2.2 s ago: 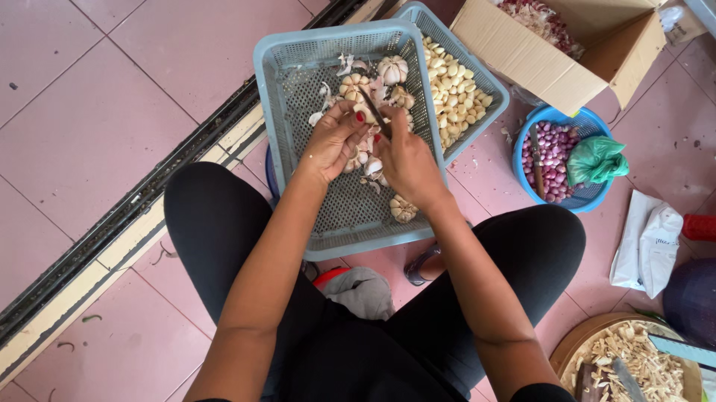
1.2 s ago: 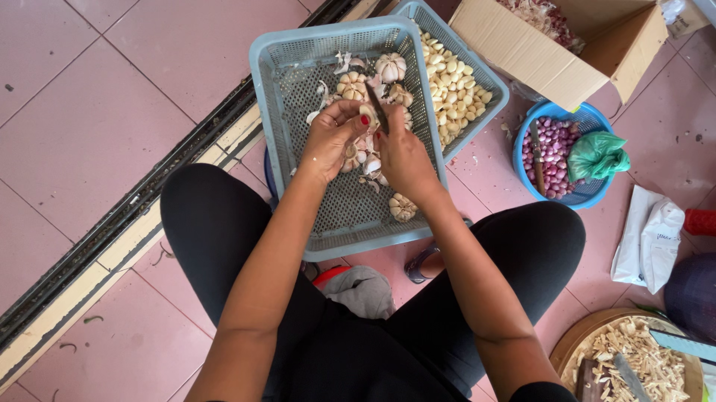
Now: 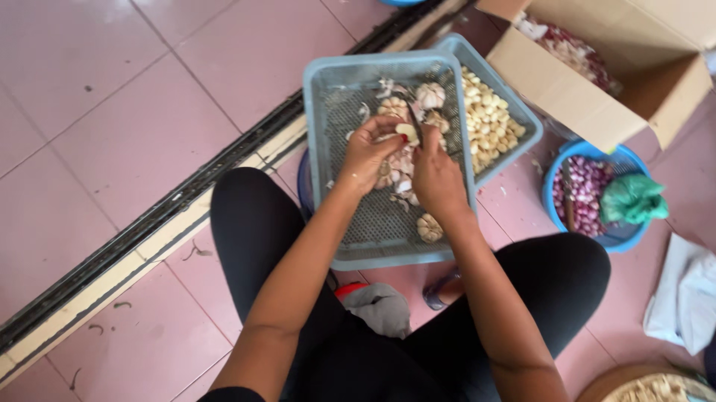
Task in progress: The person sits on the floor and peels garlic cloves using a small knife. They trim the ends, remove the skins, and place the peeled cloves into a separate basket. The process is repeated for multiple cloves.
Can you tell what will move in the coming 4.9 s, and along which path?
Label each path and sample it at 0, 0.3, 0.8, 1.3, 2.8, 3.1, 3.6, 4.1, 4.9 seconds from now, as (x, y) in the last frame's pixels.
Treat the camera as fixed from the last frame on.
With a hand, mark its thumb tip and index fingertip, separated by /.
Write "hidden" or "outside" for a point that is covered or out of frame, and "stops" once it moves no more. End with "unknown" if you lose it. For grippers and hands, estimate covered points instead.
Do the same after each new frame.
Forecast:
small knife with wooden handle: (422, 140) (426, 135) (436, 139) (525, 119) (449, 132) (462, 130) (456, 134) (430, 136) (432, 136)
garlic clove: hidden hidden hidden hidden (403, 126) (409, 124) (409, 125) (407, 118) (419, 130)
garlic clove: hidden hidden hidden hidden (417, 126) (433, 118) (438, 128) hidden hidden
left hand: (404, 137)/(402, 122) (407, 137)/(405, 123) (401, 137)/(402, 132) (388, 127)/(393, 118) (412, 136)/(406, 112) (411, 131)/(411, 109) (406, 127)/(408, 110) (403, 126)/(402, 111) (414, 136)/(416, 126)
right hand: (417, 151)/(426, 129) (421, 150)/(432, 124) (408, 162)/(429, 126) (496, 129)/(517, 107) (411, 140)/(426, 119) (428, 129)/(441, 112) (432, 137)/(448, 118) (424, 141)/(426, 116) (425, 139)/(433, 121)

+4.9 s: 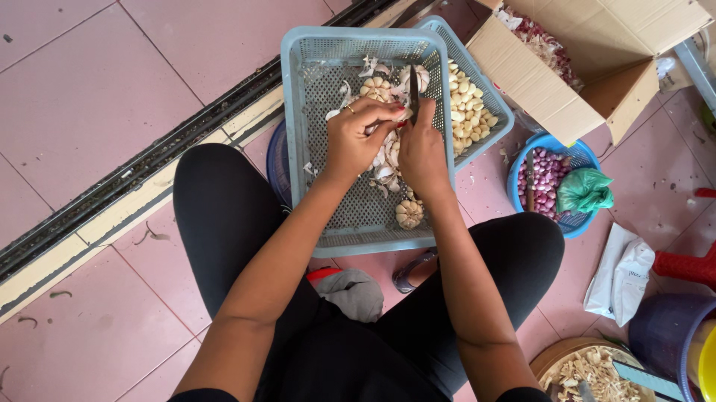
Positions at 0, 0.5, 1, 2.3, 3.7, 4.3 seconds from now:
garlic clove: (403, 114) (400, 115) (397, 109) (386, 105) (382, 99) (386, 104)
left hand: (397, 119)/(400, 109) (393, 124)/(394, 111) (393, 120)/(397, 95) (387, 115)/(388, 95) (375, 100)/(381, 94) (383, 120)/(376, 104)

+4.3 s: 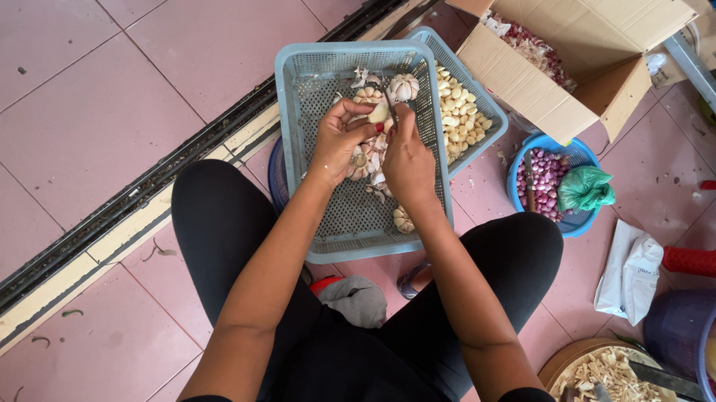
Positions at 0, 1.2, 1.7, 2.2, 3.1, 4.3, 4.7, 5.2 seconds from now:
small knife with wooden handle: (397, 125) (401, 128) (394, 130) (391, 128) (389, 127) (466, 120) (462, 116) (441, 122)
left hand: (377, 128)/(369, 113) (372, 120)/(375, 95) (366, 121)/(367, 108) (365, 118)/(369, 107) (373, 127)/(372, 107) (378, 133)/(380, 115) (383, 146)/(390, 133) (384, 142)/(388, 130)
right hand: (393, 134)/(401, 110) (398, 135)/(405, 110) (389, 138)/(390, 120) (387, 137)/(393, 118) (385, 135)/(392, 116) (444, 129)/(460, 135) (448, 125)/(460, 113) (428, 131)/(439, 121)

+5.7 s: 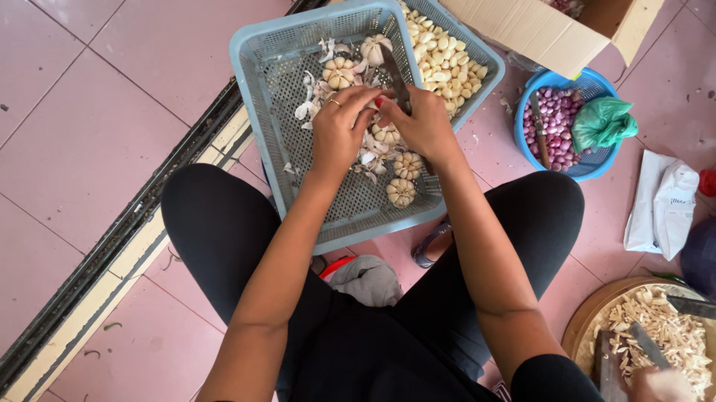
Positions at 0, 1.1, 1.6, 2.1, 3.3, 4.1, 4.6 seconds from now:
small knife with wooden handle: (403, 95) (378, 99) (383, 103) (388, 114) (385, 100) (380, 100) (387, 98)
garlic clove: (374, 103) (365, 94) (372, 105) (367, 100) (361, 89) (367, 94) (369, 90)
left hand: (372, 111)/(377, 90) (368, 100)/(360, 90) (374, 111)/(368, 101) (356, 98)/(366, 92) (356, 98)/(354, 82) (362, 99)/(362, 85) (364, 97)/(364, 79)
right hand: (384, 103)/(385, 97) (375, 113)/(380, 84) (380, 114)/(388, 96) (380, 116)/(385, 95) (378, 109)/(388, 76) (374, 110)/(381, 86) (383, 103)/(391, 81)

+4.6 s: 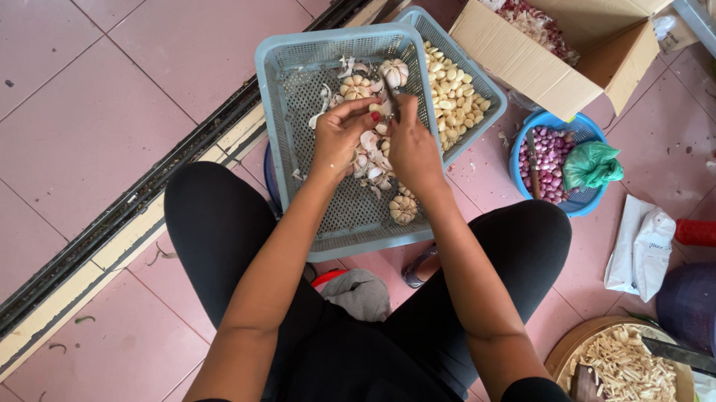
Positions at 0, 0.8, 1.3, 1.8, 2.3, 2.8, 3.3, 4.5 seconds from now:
small knife with wooden handle: (397, 118) (387, 122) (384, 124) (396, 116) (421, 104) (391, 115) (472, 116) (438, 184)
garlic clove: (380, 109) (370, 107) (370, 115) (373, 113) (360, 111) (362, 120) hidden hidden
left hand: (376, 115)/(377, 99) (361, 106)/(370, 99) (361, 114)/(367, 105) (367, 117)/(371, 102) (357, 118)/(350, 105) (350, 116)/(353, 107) (352, 125)/(353, 109) (384, 124)/(396, 108)
right hand: (393, 123)/(403, 103) (381, 130)/(389, 106) (380, 130)/(387, 115) (391, 122)/(403, 105) (406, 117)/(419, 105) (374, 123)/(394, 92) (450, 112)/(470, 82) (434, 194)/(447, 180)

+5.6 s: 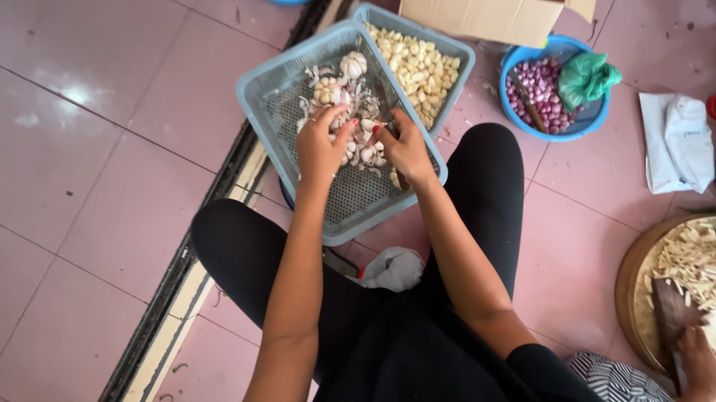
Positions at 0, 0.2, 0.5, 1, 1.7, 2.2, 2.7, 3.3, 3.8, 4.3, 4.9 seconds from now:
small knife with wooden handle: (392, 134) (386, 134) (387, 142) (381, 135) (389, 142) (378, 133) (385, 79) (397, 85) (382, 103) (395, 107) (369, 126)
garlic clove: (368, 125) (367, 135) (360, 128) (363, 126) (370, 126) (363, 121) (337, 112) (350, 117) (358, 119) (354, 117) (349, 119)
left hand: (357, 123)/(349, 109) (363, 142)/(364, 125) (362, 135)/(356, 122) (365, 133)/(361, 121) (366, 133)/(366, 123) (362, 133)/(362, 115) (341, 123)/(334, 104) (354, 130)/(347, 109) (360, 131)/(354, 111) (351, 125)/(353, 107) (345, 126)/(346, 114)
right hand: (375, 129)/(378, 125) (375, 141)/(375, 127) (382, 141)/(383, 116) (376, 143)/(381, 117) (379, 138)/(382, 129) (371, 136)/(378, 120) (377, 84)/(381, 85) (385, 94)/(389, 93) (373, 119)/(374, 109) (386, 124)/(386, 110) (364, 134)/(362, 109)

